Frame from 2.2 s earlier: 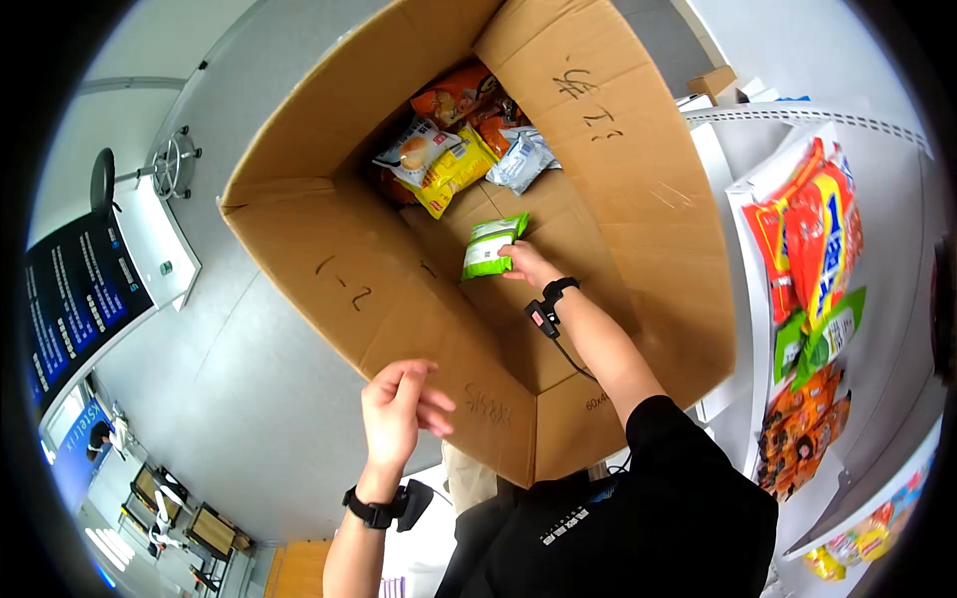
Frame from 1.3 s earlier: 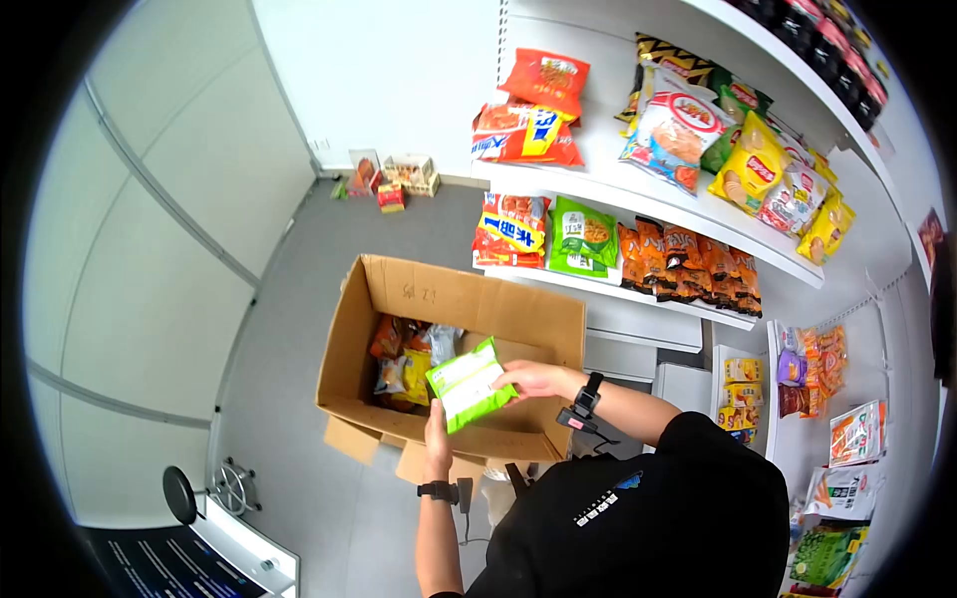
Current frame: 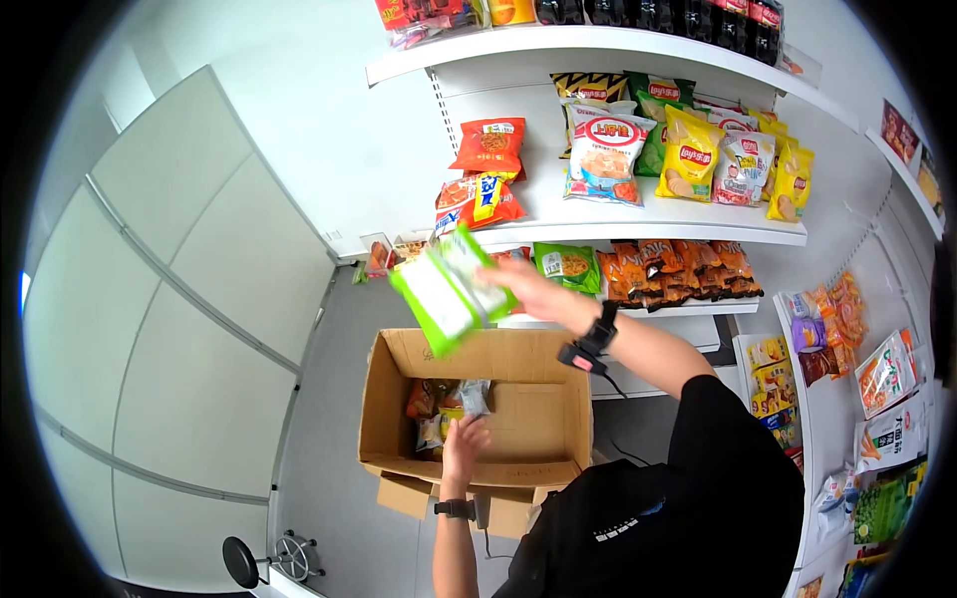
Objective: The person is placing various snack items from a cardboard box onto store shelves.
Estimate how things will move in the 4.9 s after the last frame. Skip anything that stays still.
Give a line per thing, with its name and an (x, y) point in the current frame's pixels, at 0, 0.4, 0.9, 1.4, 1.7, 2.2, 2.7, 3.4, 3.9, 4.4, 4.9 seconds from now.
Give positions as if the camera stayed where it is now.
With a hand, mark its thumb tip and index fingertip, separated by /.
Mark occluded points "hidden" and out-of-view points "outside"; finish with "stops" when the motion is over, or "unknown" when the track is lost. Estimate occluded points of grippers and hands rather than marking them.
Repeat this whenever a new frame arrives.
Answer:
green snack bag: (452, 290) (461, 187) (471, 189) stops
left hand: (452, 422)/(473, 416) (444, 439)/(460, 433) (446, 437)/(464, 433) (446, 449)/(454, 454) (441, 455)/(450, 455) stops
right hand: (478, 273)/(467, 278) (476, 181)/(479, 182) (490, 177)/(496, 187) (549, 225)/(545, 237) (562, 348)/(561, 361) (578, 380)/(571, 389) (581, 380)/(573, 390) (514, 400)/(523, 409) (492, 405)/(501, 412) (464, 420)/(471, 426) (450, 421)/(457, 428)

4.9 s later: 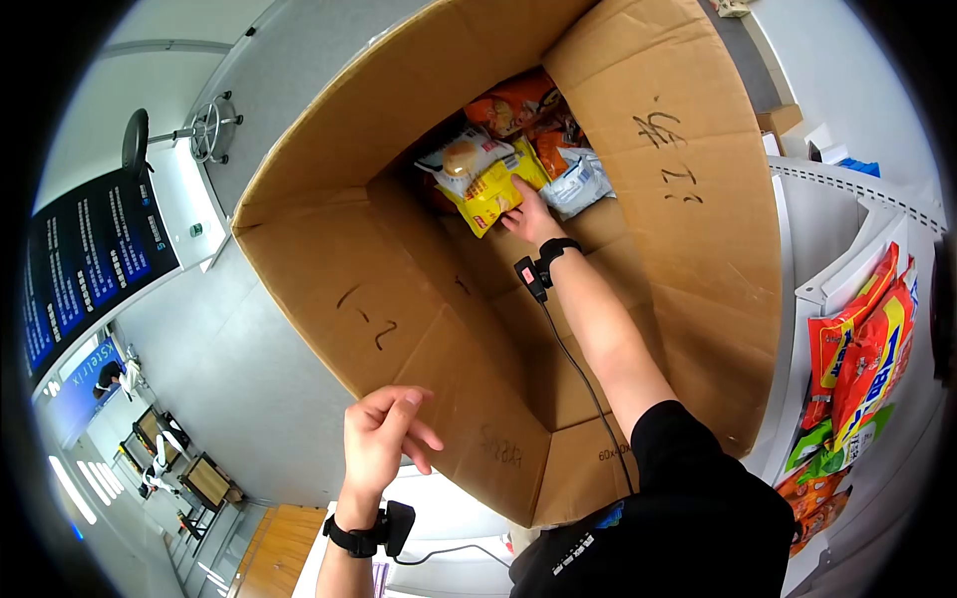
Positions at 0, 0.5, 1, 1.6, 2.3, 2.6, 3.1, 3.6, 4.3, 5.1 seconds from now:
yellow potato chip bag: (495, 190) (485, 218) (551, 283) (622, 526) outside outside outside outside hidden hidden
left hand: (411, 394)/(429, 401) (415, 403)/(431, 404) (422, 429)/(435, 416) outside outside outside outside outside outside outside
right hand: (513, 178)/(509, 187) (518, 197)/(503, 206) (587, 265)/(569, 262) (671, 547)/(645, 529) outside outside outside outside unknown

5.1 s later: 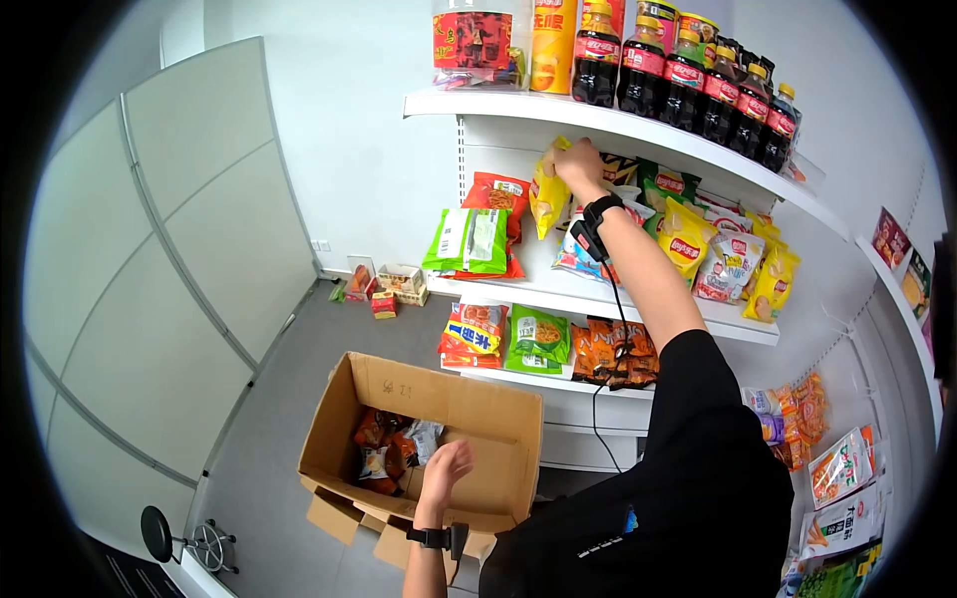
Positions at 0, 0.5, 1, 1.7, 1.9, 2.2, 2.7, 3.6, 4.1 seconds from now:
left hand: (452, 447)/(463, 443) (449, 450)/(459, 447) (451, 456)/(461, 454) (443, 472)/(450, 476) (425, 489)/(426, 500) (416, 490)/(426, 487) (417, 489)/(427, 485) (373, 482)/(384, 484) (371, 483)/(382, 486)
right hand: (557, 149)/(577, 150) (555, 177)/(566, 175) (556, 179)/(570, 172) (546, 363)/(550, 363) (516, 422)/(516, 428) (523, 443)/(522, 447) (526, 441)/(523, 445) (472, 446)/(480, 452) (439, 448)/(448, 450)

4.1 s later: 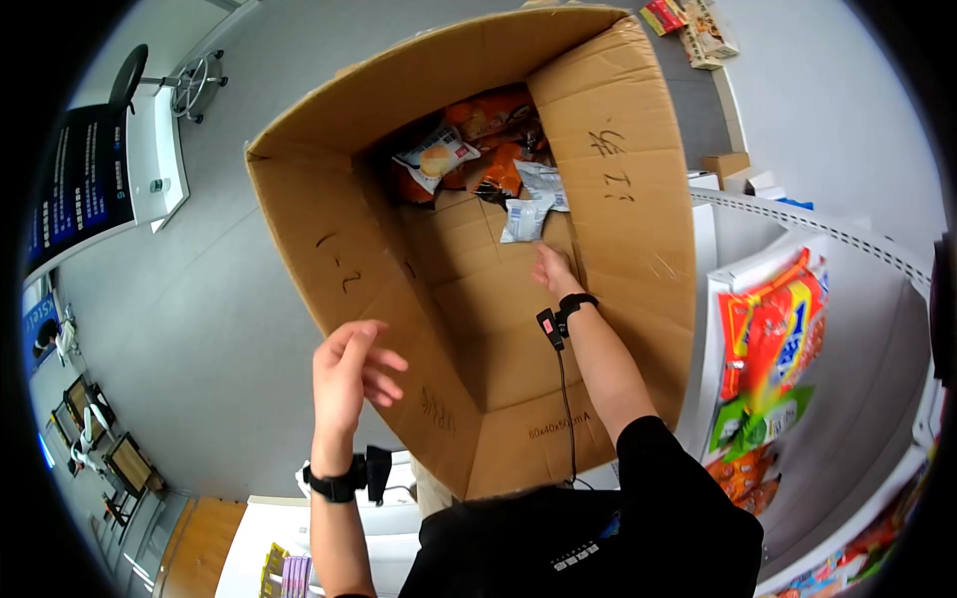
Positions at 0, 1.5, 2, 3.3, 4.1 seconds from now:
white and blue bread packet: (525, 220) (514, 337) (560, 564) outside outside
left hand: (366, 327)/(384, 331) (391, 364)/(403, 360) (502, 575)/(500, 545) outside outside
right hand: (533, 243)/(536, 247) (520, 317)/(502, 302) (590, 570)/(582, 528) outside outside

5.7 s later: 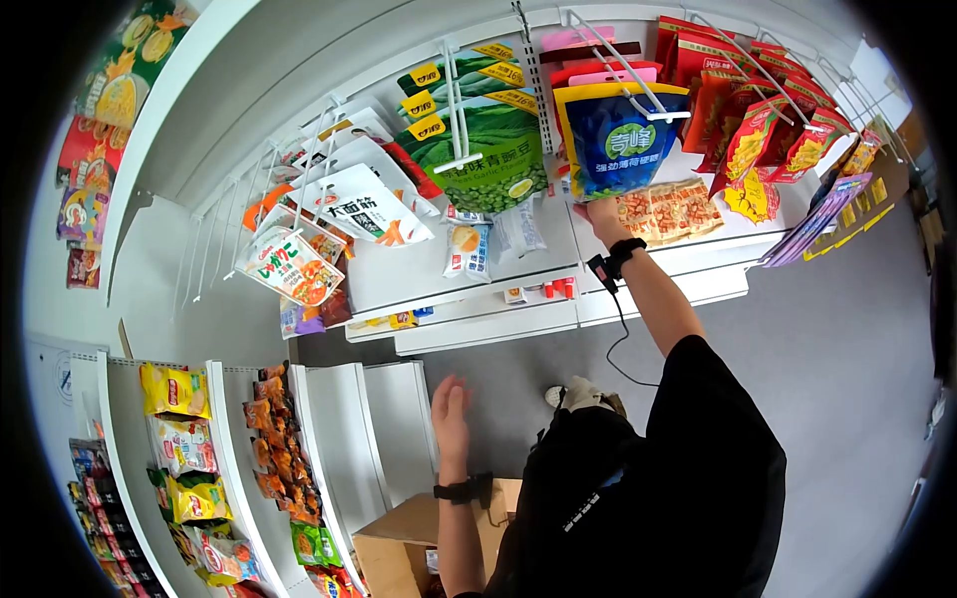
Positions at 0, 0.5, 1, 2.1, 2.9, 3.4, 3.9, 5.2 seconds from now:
white and blue bread packet: (478, 593) (478, 593) (478, 593) (478, 593) (478, 593) (478, 593) (467, 585) outside
left hand: (455, 389)/(455, 378) (449, 424)/(448, 411) (452, 538)/(449, 527) outside outside stops
right hand: (582, 190)/(581, 182) (587, 245)/(587, 239) (527, 338)/(524, 336) (355, 578)/(360, 577) outside/(445, 595) outside/(474, 590) (463, 593)/(468, 588) outside

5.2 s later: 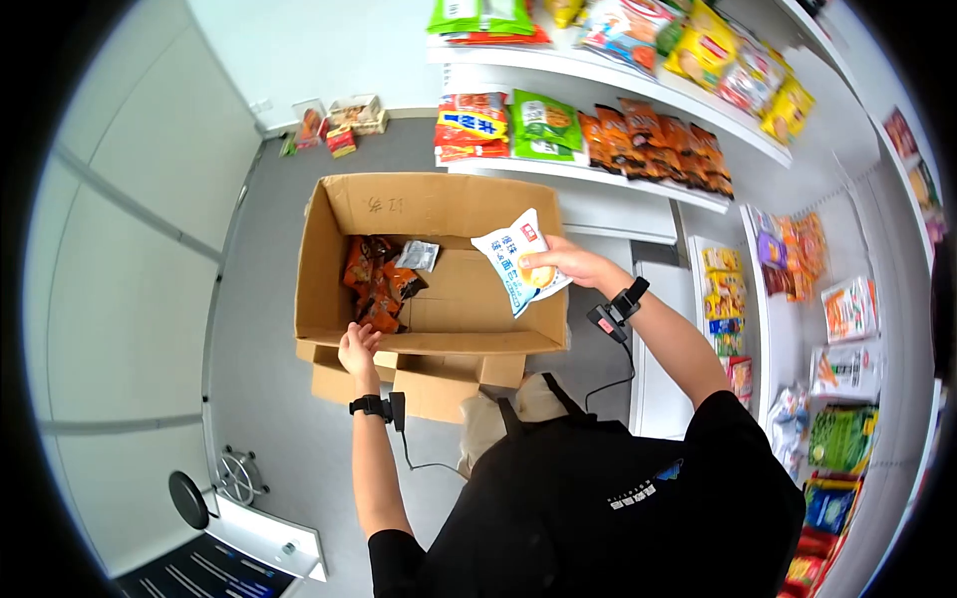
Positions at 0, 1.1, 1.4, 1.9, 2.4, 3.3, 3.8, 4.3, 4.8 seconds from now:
white and blue bread packet: (522, 262) (734, 422) (762, 454) (786, 457) (786, 456) (777, 480) (778, 472) stops
left hand: (351, 323)/(360, 324) (731, 408)/(713, 412) (763, 440)/(749, 443) (783, 445)/(770, 448) (783, 451)/(774, 451) (768, 449)/(764, 436) (743, 444)/(737, 431) (692, 419)/(685, 411) (539, 344)/(537, 341)
right hand: (523, 262)/(513, 253) (742, 424)/(722, 403) (775, 452)/(760, 431) (799, 471)/(787, 464) (787, 472)/(783, 471) (767, 494)/(766, 490) (765, 476)/(764, 473) (758, 477)/(754, 474) (745, 424)/(738, 423)

